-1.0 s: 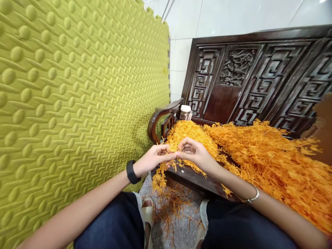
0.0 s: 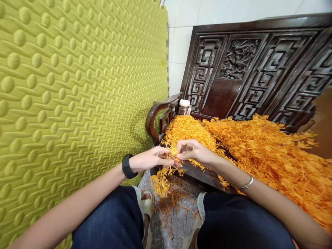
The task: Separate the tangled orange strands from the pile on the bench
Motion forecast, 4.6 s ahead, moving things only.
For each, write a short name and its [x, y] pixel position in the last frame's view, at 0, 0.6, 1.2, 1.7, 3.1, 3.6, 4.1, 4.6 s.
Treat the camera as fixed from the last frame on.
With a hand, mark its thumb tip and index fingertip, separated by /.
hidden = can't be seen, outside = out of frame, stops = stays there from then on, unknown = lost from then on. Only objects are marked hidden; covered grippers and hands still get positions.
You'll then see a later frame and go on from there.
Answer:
orange branched plastic sprig: [165, 174] [170, 173] [171, 187] [177, 194] [170, 168] [170, 178] [165, 185] [164, 190]
left hand: [177, 165]/[180, 164] [177, 166]/[177, 170] [179, 183]/[179, 191] [175, 182]/[168, 187] [178, 169]/[165, 176] [181, 175]/[171, 184] [180, 184]/[165, 185] [182, 182]/[174, 189]
right hand: [177, 158]/[180, 156] [183, 161]/[180, 150] [187, 177]/[180, 167] [204, 159]/[198, 149] [181, 165]/[177, 161] [180, 172]/[183, 174] [186, 180]/[186, 181] [190, 175]/[186, 177]

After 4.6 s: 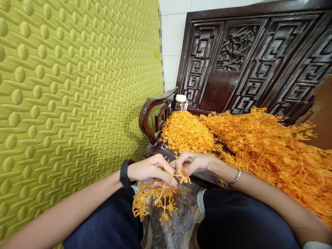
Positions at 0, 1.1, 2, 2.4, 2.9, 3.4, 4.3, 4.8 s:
orange branched plastic sprig: [158, 194] [187, 194] [168, 167] [165, 155] [166, 163] [168, 150] [169, 153] [169, 153]
left hand: [178, 185]/[169, 192] [186, 190]/[177, 201] [152, 121]/[178, 132] [146, 122]/[155, 145] [148, 122]/[151, 148] [153, 132]/[149, 151] [153, 135]/[147, 153] [152, 137]/[142, 156]
right hand: [186, 176]/[182, 177] [200, 148]/[196, 157] [191, 129]/[195, 116] [196, 128]/[194, 127] [166, 159]/[161, 153] [178, 143]/[178, 143] [182, 145]/[178, 145] [184, 145]/[180, 146]

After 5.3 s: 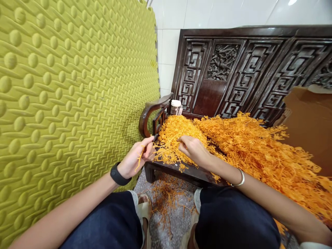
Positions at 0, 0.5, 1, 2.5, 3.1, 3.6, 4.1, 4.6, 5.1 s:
orange branched plastic sprig: [167, 151] [166, 151] [141, 183] [163, 164] [161, 167] [159, 173] [159, 176] [162, 167] [160, 162]
left hand: [153, 138]/[144, 156] [152, 138]/[143, 156] [143, 138]/[136, 154] [166, 160]/[165, 136] [170, 155]/[171, 150] [167, 156]/[168, 164] [165, 158]/[161, 167] [166, 148]/[168, 153] [166, 146]/[170, 144]
right hand: [182, 144]/[179, 146] [181, 144]/[178, 144] [192, 136]/[189, 135] [165, 151]/[163, 150] [167, 154]/[162, 145] [171, 147]/[177, 148] [174, 149]/[180, 150] [185, 131]/[184, 128] [183, 133]/[179, 132]

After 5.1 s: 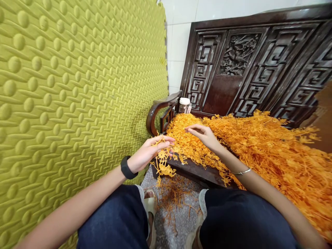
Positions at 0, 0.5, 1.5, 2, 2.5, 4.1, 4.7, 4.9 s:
orange branched plastic sprig: [165, 159] [165, 163] [160, 177] [163, 163] [166, 161] hidden [169, 162] [169, 159]
left hand: [171, 143]/[176, 142] [172, 145]/[169, 151] [173, 164]/[184, 153] [171, 149]/[175, 144] [173, 146]/[174, 147] unknown
right hand: [190, 131]/[186, 130] [174, 153]/[172, 152] [186, 141]/[189, 143] [198, 128]/[200, 127] [181, 154]/[176, 151] [194, 131]/[195, 127] [192, 130]/[191, 126] [182, 139]/[182, 143]

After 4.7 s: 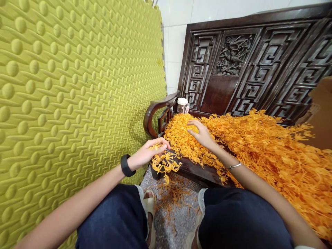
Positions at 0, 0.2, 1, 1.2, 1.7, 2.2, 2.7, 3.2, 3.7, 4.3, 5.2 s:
orange branched plastic sprig: [165, 161] [164, 157] [159, 160] [158, 160] [158, 164] [154, 171] [158, 172] [157, 169] [155, 165] [159, 161] [157, 165]
left hand: [168, 146]/[170, 151] [168, 144]/[169, 148] [168, 144]/[168, 145] [171, 152]/[170, 150] [174, 157]/[169, 160] [174, 164]/[175, 166] [174, 161]/[171, 168] [168, 153]/[166, 160] [167, 143]/[168, 149] [167, 140]/[166, 147] [170, 146]/[166, 154]
right hand: [188, 129]/[187, 125] [177, 138]/[177, 142] [172, 149]/[172, 151] [174, 145]/[176, 151] [168, 163]/[172, 159] [172, 156]/[176, 162] [175, 154]/[182, 162] [195, 130]/[192, 134] [198, 125]/[199, 117] [172, 157]/[171, 142] [169, 154]/[170, 157]

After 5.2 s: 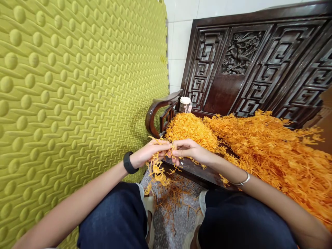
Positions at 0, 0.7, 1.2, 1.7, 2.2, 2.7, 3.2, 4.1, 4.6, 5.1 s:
orange branched plastic sprig: [159, 166] [155, 177] [162, 172] [163, 167] [164, 161] [161, 159] [163, 159] [161, 171] [157, 176] [158, 175]
left hand: [173, 146]/[169, 155] [178, 160]/[172, 171] [177, 155]/[172, 167] [176, 150]/[174, 163] [171, 139]/[172, 150] [169, 137]/[169, 146] [170, 138]/[170, 145] [179, 149]/[176, 163] [181, 152]/[176, 169] [181, 152]/[171, 168]
right hand: [172, 154]/[173, 158] [179, 164]/[175, 173] [189, 133]/[187, 139] [203, 128]/[206, 120] [184, 132]/[181, 126] [160, 155]/[163, 158] [165, 150]/[170, 148] [176, 157]/[173, 163] [180, 162]/[170, 167] [181, 163]/[177, 170]

